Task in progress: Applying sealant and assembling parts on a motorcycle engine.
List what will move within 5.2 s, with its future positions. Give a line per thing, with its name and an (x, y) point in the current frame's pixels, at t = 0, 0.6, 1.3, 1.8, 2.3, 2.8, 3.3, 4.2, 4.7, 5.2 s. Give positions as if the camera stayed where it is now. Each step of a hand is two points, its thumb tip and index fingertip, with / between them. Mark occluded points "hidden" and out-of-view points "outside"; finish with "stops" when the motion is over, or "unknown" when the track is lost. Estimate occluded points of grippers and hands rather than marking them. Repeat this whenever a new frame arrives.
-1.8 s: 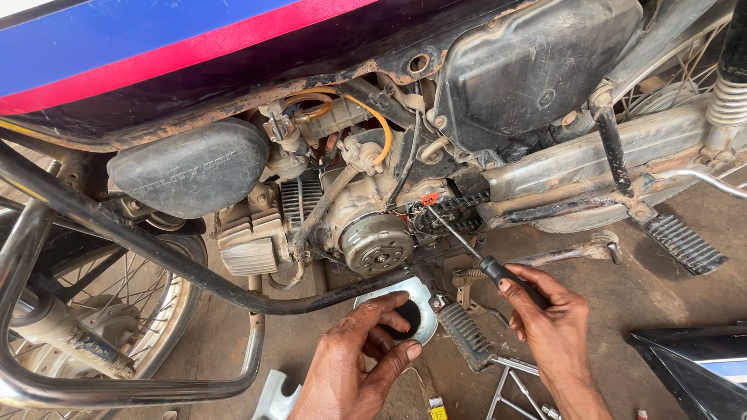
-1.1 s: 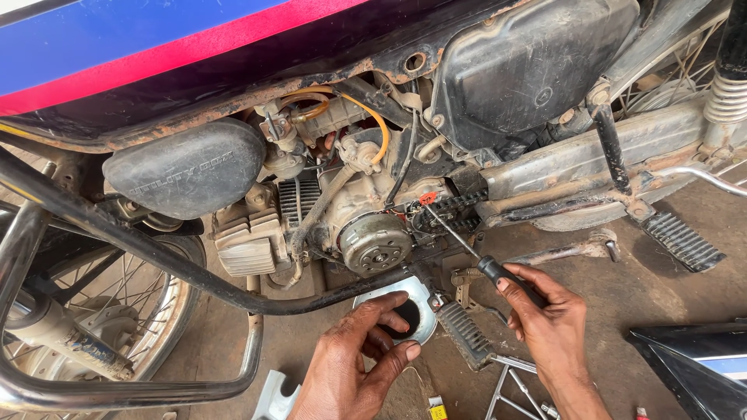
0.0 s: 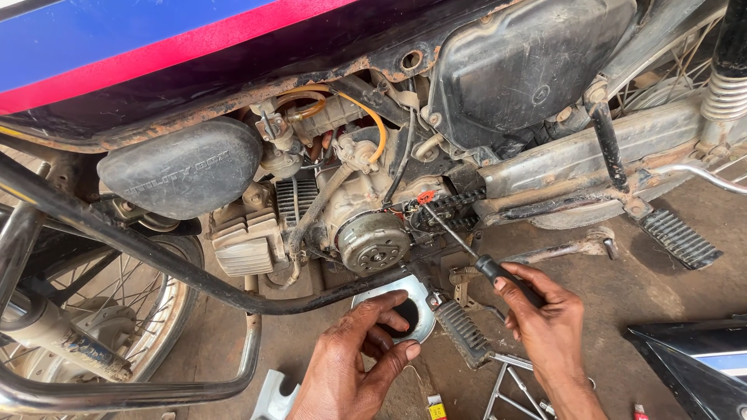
black-handled screwdriver: (481, 261) (486, 262) (485, 262) (487, 261) (497, 262) (498, 273) (534, 320) (579, 366) (584, 364) (589, 362)
left hand: (416, 353)/(405, 296) (415, 351)/(404, 295) (414, 353)/(405, 294) (416, 356)/(405, 295) (414, 353)/(405, 295) (415, 353)/(403, 292) (378, 327)/(365, 274) (340, 320)/(321, 265) (336, 318)/(317, 261) (342, 316)/(321, 259)
right hand: (498, 286)/(503, 267) (502, 286)/(508, 267) (501, 288)/(508, 268) (503, 287)/(508, 267) (516, 290)/(523, 269) (531, 299)/(524, 284) (572, 351)/(572, 330) (608, 385)/(600, 366) unknown

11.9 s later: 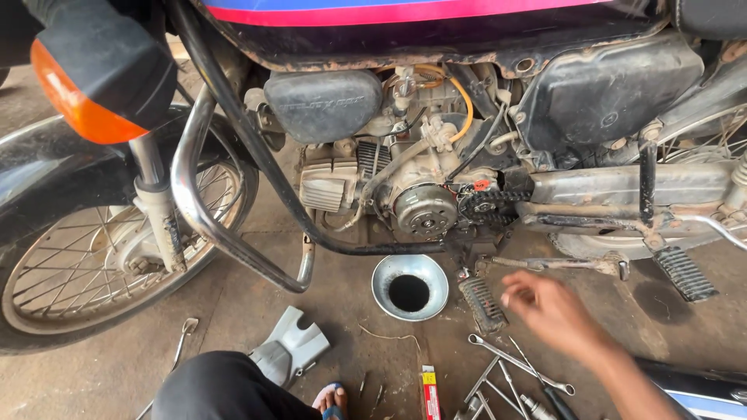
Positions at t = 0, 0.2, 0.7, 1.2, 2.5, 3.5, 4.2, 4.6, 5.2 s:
right hand: (504, 300)/(504, 286) (503, 284)/(502, 276) (493, 280)/(492, 274) (504, 246)/(504, 237) (517, 247)/(517, 241) (503, 254)/(507, 246) (497, 263)/(498, 252) (510, 255)/(510, 241) outside

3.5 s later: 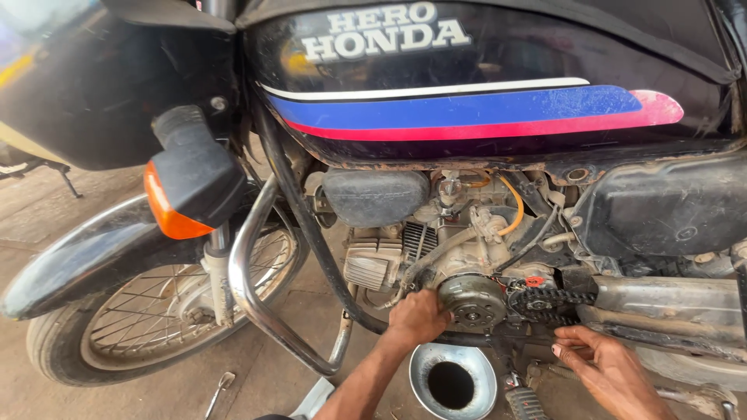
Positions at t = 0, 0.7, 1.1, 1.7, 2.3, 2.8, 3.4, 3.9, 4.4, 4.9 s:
red sealant tube: hidden hidden outside outside outside outside (467, 395) (567, 377) (557, 349) (551, 360)
red and yellow sealant box: outside outside outside outside outside outside (448, 417) (478, 376) (480, 398) (476, 405)
left hand: (452, 316)/(438, 315) (459, 302)/(447, 293) (448, 286)/(436, 271) (475, 313)/(474, 291) (439, 376)/(446, 347) (435, 346)/(436, 331) (461, 380)/(436, 364) (488, 359)/(500, 359) (486, 334)/(514, 386) (500, 349)/(511, 383)
right hand: (555, 346)/(560, 336) (548, 353)/(552, 340) (561, 348)/(563, 332) outside outside outside (439, 392)/(455, 369) (560, 332)/(544, 313) (581, 340)/(588, 318) (576, 354)/(586, 338)

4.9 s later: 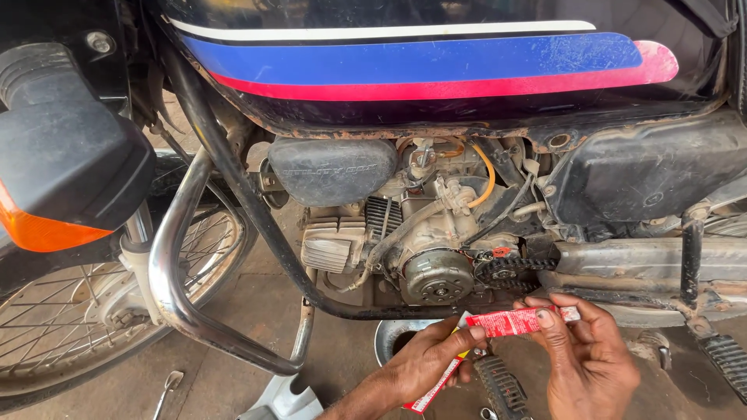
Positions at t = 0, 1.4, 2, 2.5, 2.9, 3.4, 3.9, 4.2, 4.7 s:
red sealant tube: (518, 321) (511, 329) (516, 324) (516, 329) (512, 332) (484, 342) hidden hidden hidden
red and yellow sealant box: (444, 367) (454, 361) (461, 355) (462, 360) (461, 365) (467, 354) (456, 361) (454, 364) (442, 357)
left hand: (475, 320)/(484, 349) (460, 308)/(467, 361) (477, 320)/(472, 343) (472, 316)/(478, 344) (475, 323)/(475, 352) (486, 385)/(473, 342) (493, 386)/(482, 341) (491, 390)/(479, 345) (480, 378)/(472, 331)
right hand: (548, 316)/(555, 298) (544, 323)/(546, 289) (549, 317)/(549, 286) (550, 324)/(545, 283) (539, 328)/(536, 289) (501, 343)/(504, 317) (514, 341)/(504, 332) (525, 336)/(505, 331) (530, 331)/(495, 321)

